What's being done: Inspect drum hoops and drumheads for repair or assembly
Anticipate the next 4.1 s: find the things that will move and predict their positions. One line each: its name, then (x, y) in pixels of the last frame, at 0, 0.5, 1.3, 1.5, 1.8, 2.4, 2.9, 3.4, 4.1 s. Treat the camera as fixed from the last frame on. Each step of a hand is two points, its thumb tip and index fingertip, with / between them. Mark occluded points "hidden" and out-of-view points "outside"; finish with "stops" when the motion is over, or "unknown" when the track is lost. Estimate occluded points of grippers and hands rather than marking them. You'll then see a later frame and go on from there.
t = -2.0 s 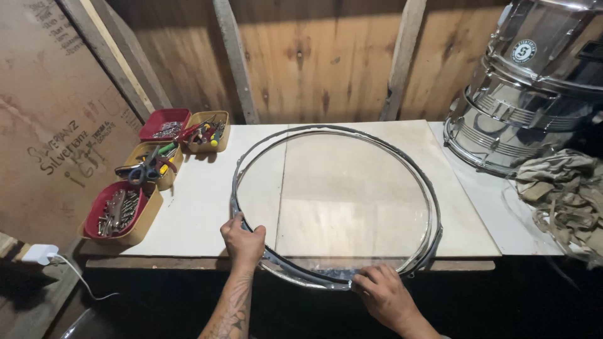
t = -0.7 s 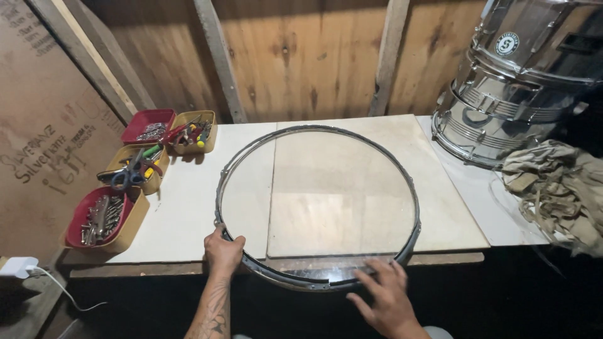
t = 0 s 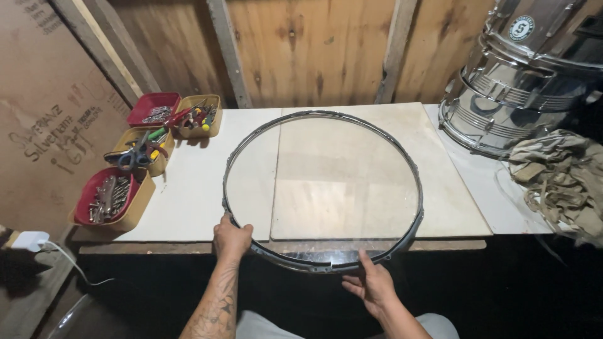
metal drum hoop with clear drumhead: (323, 191) (324, 191) (323, 191) (324, 193) (324, 194) (334, 203) (340, 202) (344, 204) (349, 207)
left hand: (247, 225)/(229, 215) (252, 234)/(240, 232) (250, 235)/(243, 241) (251, 238)/(243, 243) (254, 243)/(248, 245) (274, 261)/(267, 267) (307, 272)/(297, 275) (322, 276)/(313, 280) (330, 282)/(322, 287)
right hand: (362, 250)/(357, 260) (359, 252)/(354, 257) (367, 252)/(358, 259) (369, 251)/(358, 258) (369, 254)/(362, 260) (397, 257)/(377, 263) (422, 246)/(407, 250) (416, 252)/(409, 256) (424, 258)/(416, 265)

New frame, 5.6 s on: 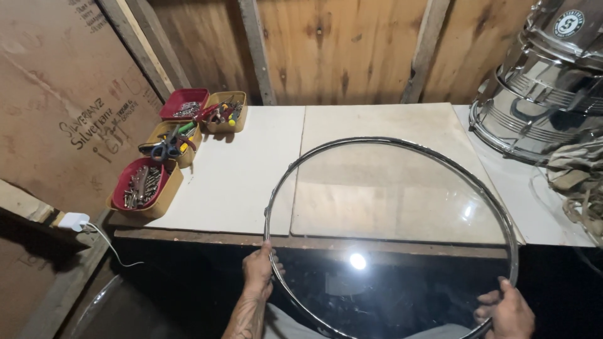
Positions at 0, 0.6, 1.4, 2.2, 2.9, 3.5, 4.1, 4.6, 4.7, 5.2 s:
metal drum hoop with clear drumhead: (391, 243) (384, 243) (378, 242) (378, 238) (375, 238) (375, 238) (393, 225) (392, 198) (386, 197) (364, 200)
left hand: (268, 240)/(276, 252) (267, 244)/(266, 236) (267, 243)/(268, 240) (270, 245)/(278, 251) (268, 244)/(276, 250) (268, 246)/(271, 248) (267, 249)/(254, 245) (337, 265)/(347, 276) (342, 260)/(341, 272) (288, 253)/(298, 257)
right hand: (504, 281)/(494, 279) (505, 284)/(489, 287) (505, 282)/(492, 286) (529, 283)/(509, 274) (519, 277)/(506, 278) (514, 280)/(504, 277) (529, 258)/(520, 263) (481, 253)/(473, 249) (469, 256)/(463, 257) (401, 270)/(388, 276)

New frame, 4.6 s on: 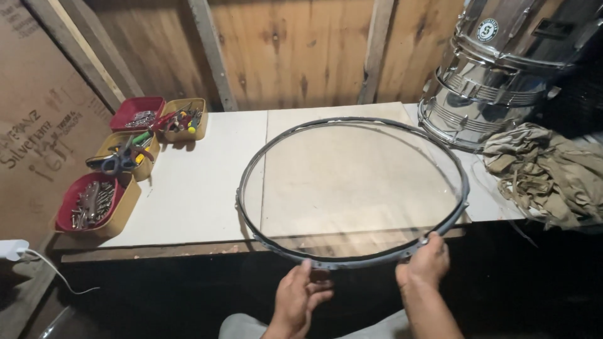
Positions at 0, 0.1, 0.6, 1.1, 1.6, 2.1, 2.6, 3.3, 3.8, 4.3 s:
metal drum hoop with clear drumhead: (352, 192) (348, 192) (327, 196) (314, 203) (315, 206) (317, 206) (314, 205) (328, 235) (324, 247) (326, 248)
left hand: (306, 261)/(317, 271) (311, 256)/(311, 268) (257, 256)/(268, 259) (303, 271)/(302, 279) (305, 278)/(301, 278) (293, 276)/(294, 277) (293, 273)/(297, 279) (257, 291)/(258, 304) (226, 288)/(229, 287) (225, 291)/(231, 290)
right hand: (433, 235)/(427, 232) (424, 238)/(418, 240) (366, 259)/(355, 266) (330, 281)/(325, 270) (325, 287)/(322, 282) (314, 289)/(323, 308) (315, 305)/(311, 297) (443, 209)/(446, 216) (432, 201)/(443, 218) (429, 202)/(446, 220)

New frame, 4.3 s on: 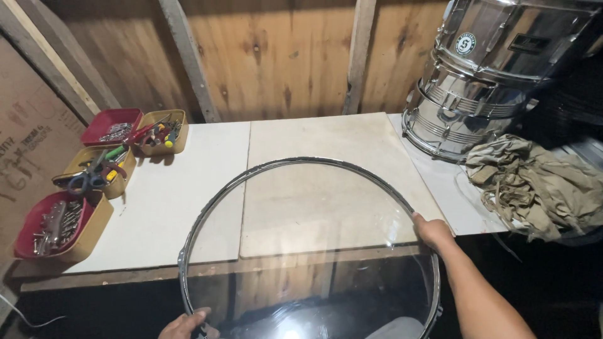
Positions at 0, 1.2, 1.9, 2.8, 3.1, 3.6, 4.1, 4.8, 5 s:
metal drum hoop with clear drumhead: (310, 264) (320, 255) (326, 240) (315, 216) (298, 215) (291, 220) (314, 249) (307, 253) (307, 253)
left hand: (202, 314)/(210, 312) (225, 299)/(227, 303) (232, 311)/(241, 311) (240, 281)/(243, 287) (296, 298)/(292, 312) (293, 305)/(295, 313) (251, 334)/(251, 328) (221, 315)/(227, 317) (217, 311)/(225, 311)
right hand: (413, 213)/(431, 230) (428, 224)/(426, 243) (427, 229)/(424, 247) (358, 283)/(356, 288) (323, 292)/(315, 299) (341, 290)/(329, 304) (446, 249)/(426, 261) (426, 248)/(424, 256) (424, 248)/(423, 258)

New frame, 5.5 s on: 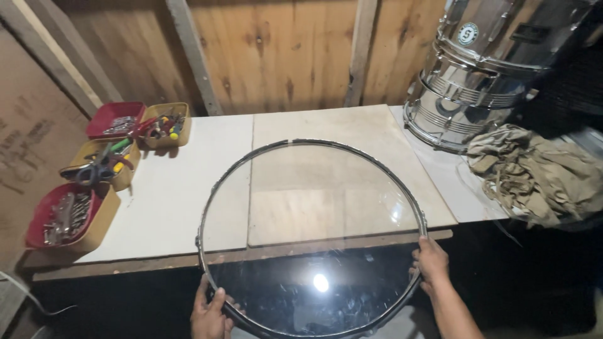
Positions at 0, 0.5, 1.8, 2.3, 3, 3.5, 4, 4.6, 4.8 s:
metal drum hoop with clear drumhead: (312, 239) (316, 235) (303, 235) (305, 235) (317, 236) (315, 238) (313, 241) (314, 250) (315, 252)
left hand: (222, 290)/(208, 274) (221, 283)/(207, 266) (203, 269)/(195, 263) (199, 270)/(196, 262) (207, 272)/(197, 260) (200, 262)/(199, 262) (195, 263)/(193, 249) (187, 250)/(190, 260) (190, 252)/(195, 257)
right hand: (423, 237)/(416, 240) (418, 236)/(412, 242) (415, 236)/(406, 254) (419, 235)/(404, 241) (422, 236)/(420, 222) (420, 229)/(417, 225) (416, 229)/(422, 214) (418, 212)/(416, 222) (420, 213)/(416, 224)

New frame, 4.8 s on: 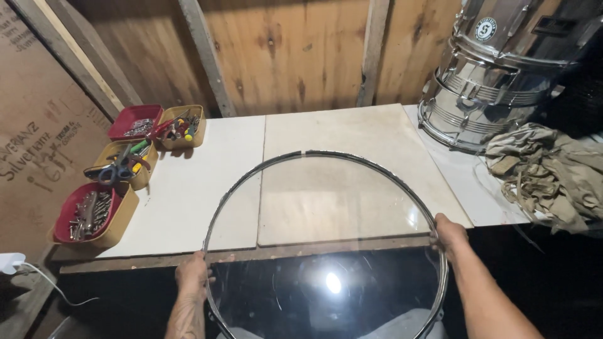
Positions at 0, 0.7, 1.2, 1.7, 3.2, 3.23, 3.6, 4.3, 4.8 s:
metal drum hoop with clear drumhead: (325, 254) (320, 221) (320, 186) (321, 94) (322, 80) (322, 78) (329, 79) (339, 84) (346, 85)
left hand: (202, 251)/(208, 256) (178, 221)/(184, 220) (159, 193)/(167, 203) (135, 152)/(144, 152) (131, 165)/(160, 172) (131, 164)/(160, 172) (134, 159)/(151, 155) (135, 156)/(150, 163) (139, 154)/(148, 147)
right hand: (435, 216)/(431, 227) (453, 184)/(440, 193) (472, 159)/(462, 174) (501, 118)/(483, 115) (490, 107)/(472, 105) (490, 107)/(472, 105) (499, 107)/(485, 101) (502, 117)/(489, 107) (509, 106)/(498, 104)

